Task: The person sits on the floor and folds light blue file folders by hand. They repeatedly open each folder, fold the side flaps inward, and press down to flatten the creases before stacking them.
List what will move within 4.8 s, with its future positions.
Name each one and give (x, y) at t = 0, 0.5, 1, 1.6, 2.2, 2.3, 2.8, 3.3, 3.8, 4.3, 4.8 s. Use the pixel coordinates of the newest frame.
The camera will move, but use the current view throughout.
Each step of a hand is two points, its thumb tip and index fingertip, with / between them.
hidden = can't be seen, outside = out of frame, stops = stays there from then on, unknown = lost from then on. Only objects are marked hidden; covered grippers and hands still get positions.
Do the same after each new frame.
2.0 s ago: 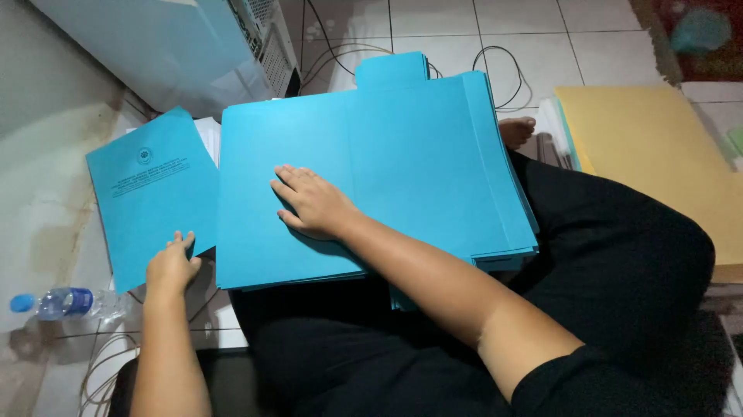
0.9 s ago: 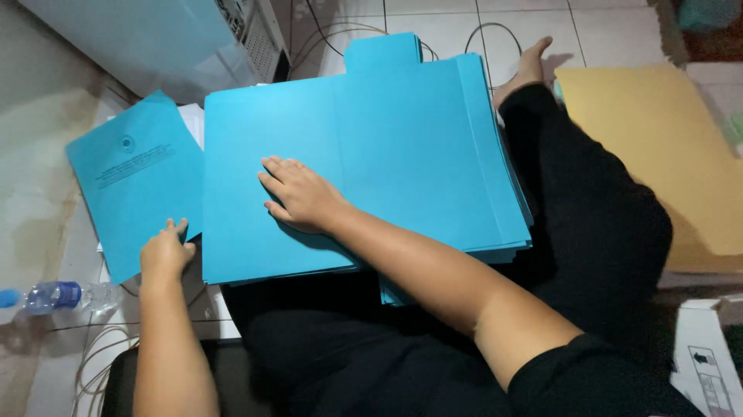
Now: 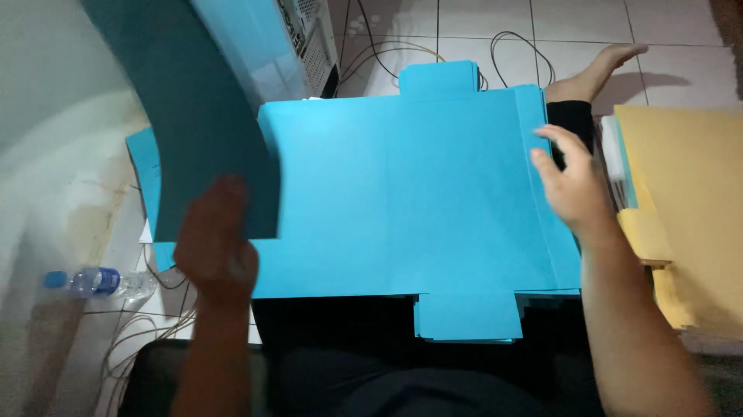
light blue printed file folder: (200, 116) (443, 207) (490, 226) (510, 226) (507, 228) (511, 244) (522, 214) (523, 216) (528, 204) (441, 206) (442, 215)
stack of unfolded light blue folders: (401, 197) (401, 195) (451, 214) (435, 219) (435, 219) (435, 219) (435, 219) (435, 219) (435, 219) (435, 219) hidden
left hand: (233, 209)/(242, 189) (315, 239)/(308, 183) (309, 219)/(283, 224) (412, 245)/(396, 198) (481, 303)/(511, 284) (513, 352)/(537, 318) (450, 235)/(448, 184) (448, 233)/(446, 182) (445, 220)/(444, 181) (410, 213)/(416, 172) (420, 183)/(414, 156)
right hand: (539, 151)/(536, 130) (541, 199)/(538, 198) (586, 218)/(585, 202) (606, 237)/(632, 198) (578, 268)/(578, 230) (568, 281)/(579, 219) (585, 236)/(602, 203) (589, 241)/(609, 199) (601, 183)/(576, 189) (425, 251)/(434, 206) (427, 254)/(429, 211)

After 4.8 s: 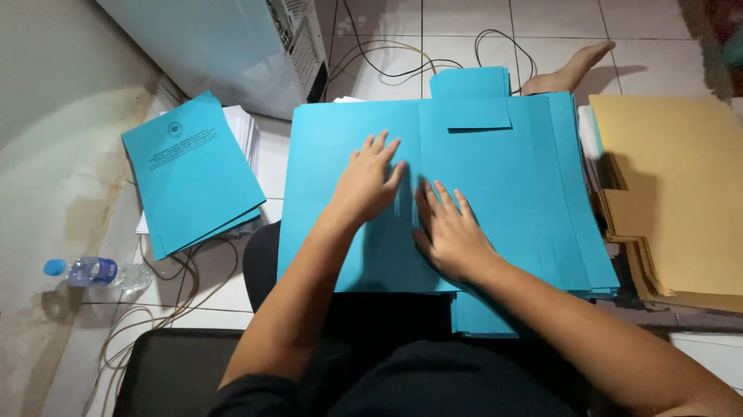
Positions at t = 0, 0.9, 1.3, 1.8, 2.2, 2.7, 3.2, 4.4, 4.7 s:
left hand: (405, 167)/(400, 142) (420, 168)/(414, 130) (420, 177)/(427, 151) (442, 177)/(445, 146) (453, 179)/(457, 148) (452, 174)/(450, 140) (450, 172)/(449, 136) (448, 173)/(445, 138) (439, 167)/(432, 134)
right hand: (414, 233)/(415, 194) (439, 245)/(435, 206) (557, 271)/(544, 231) (537, 239)/(553, 206) (515, 130)/(533, 99) (533, 236)/(538, 198) (512, 120)/(522, 89) (470, 197)/(478, 154) (460, 126)/(468, 92)

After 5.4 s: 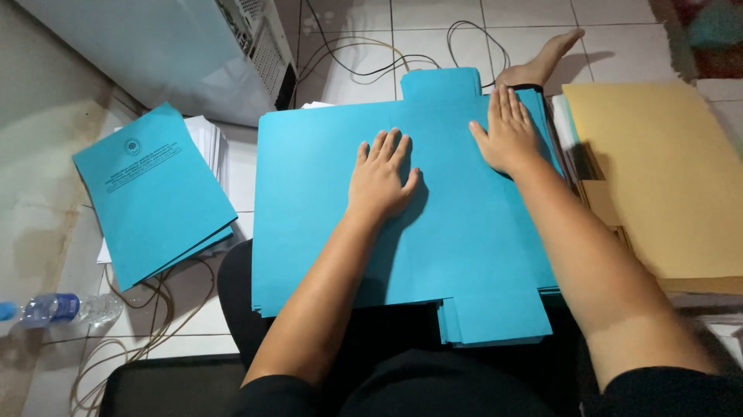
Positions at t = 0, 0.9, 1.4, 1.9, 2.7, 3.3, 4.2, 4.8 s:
left hand: (417, 170)/(407, 137) (410, 169)/(396, 139) (389, 182)/(385, 152) (381, 182)/(366, 150) (414, 146)/(400, 114) (259, 212)/(266, 195) (239, 217)/(235, 205) (228, 247)/(218, 250)
right hand: (469, 124)/(494, 93) (500, 204)/(521, 164) (403, 216)/(405, 174) (458, 123)/(487, 95) (502, 192)/(529, 159) (377, 208)/(382, 171) (353, 208)/(350, 172) (354, 207)/(349, 171)

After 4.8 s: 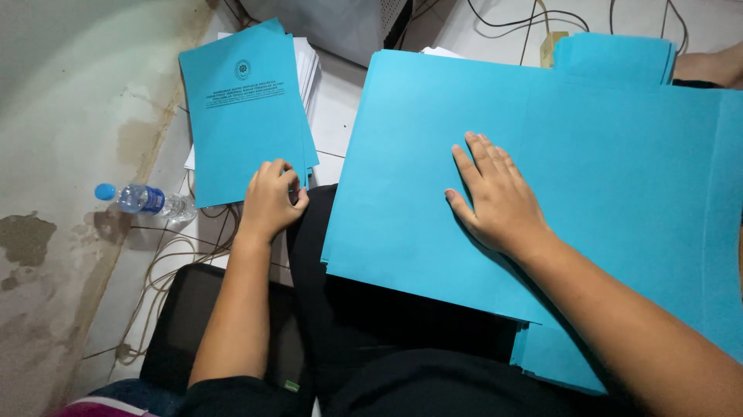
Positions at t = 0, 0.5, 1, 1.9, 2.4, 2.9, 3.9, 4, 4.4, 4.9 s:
light blue printed file folder: (246, 118) (233, 108) (598, 173) (616, 222) (615, 215) (593, 175) (513, 193) (510, 193) (515, 198) (513, 208)
left hand: (302, 192)/(292, 193) (232, 167)/(220, 137) (579, 351)/(630, 333) (505, 214)/(513, 147) (505, 213)/(511, 144) (503, 204)/(511, 149) (485, 134)/(486, 97) (483, 133)/(483, 96) (508, 149)/(513, 96) (547, 168)/(527, 138)
right hand: (448, 194)/(455, 151) (447, 195)/(454, 155) (631, 263)/(640, 211) (670, 276)/(732, 231) outside/(741, 198) (547, 232)/(540, 189) (491, 187)/(503, 142) (493, 136)/(512, 94) (510, 208)/(524, 164) (660, 329)/(684, 275)

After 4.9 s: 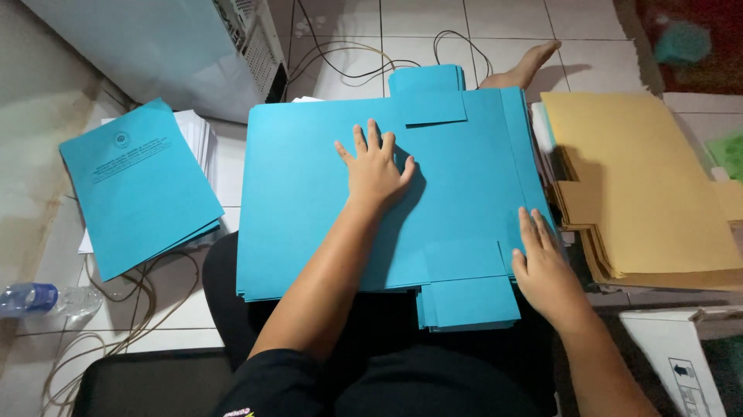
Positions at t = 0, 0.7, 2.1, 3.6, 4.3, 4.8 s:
light blue printed file folder: (389, 193) (397, 193) (393, 191) (396, 189) (403, 186) (396, 187)
left hand: (410, 161)/(390, 143) (414, 164)/(390, 134) (406, 161)/(391, 131) (422, 225)/(404, 192) (406, 136)/(387, 104) (400, 236)/(386, 200)
right hand: (516, 253)/(518, 209) (475, 132)/(489, 103) (418, 175)/(428, 137) (482, 190)/(509, 161) (488, 184)/(514, 154) (442, 204)/(466, 169)

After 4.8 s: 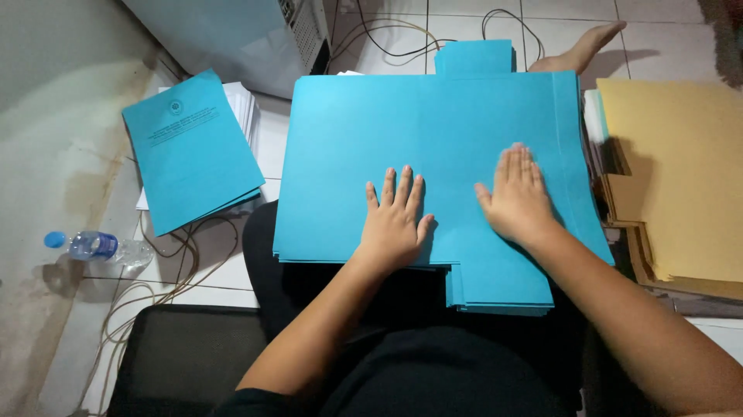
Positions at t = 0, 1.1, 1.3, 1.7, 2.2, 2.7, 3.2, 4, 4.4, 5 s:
light blue printed file folder: (432, 169) (344, 167) (344, 167) (344, 167) (344, 167) (344, 167) (344, 167) (344, 167) (344, 167) hidden
light blue printed file folder: (190, 151) (189, 143) (182, 138) (384, 108) (393, 166) (511, 172) (497, 174) (498, 165) (492, 146) (430, 173)
left hand: (433, 216)/(421, 180) (226, 160)/(228, 168) (206, 135)/(207, 141) (460, 207)/(464, 214) (502, 262)/(492, 262) (411, 164)/(418, 143) (430, 191)/(425, 141) (431, 192)/(424, 141) (422, 170)/(427, 143) (325, 160)/(329, 118)
right hand: (478, 189)/(507, 155) (349, 176)/(355, 135) (349, 177)/(352, 137) (476, 129)/(470, 104) (452, 208)/(464, 173) (581, 216)/(593, 180) (566, 214)/(583, 178) (626, 159)/(577, 151) (488, 162)/(478, 154) (417, 201)/(422, 165)

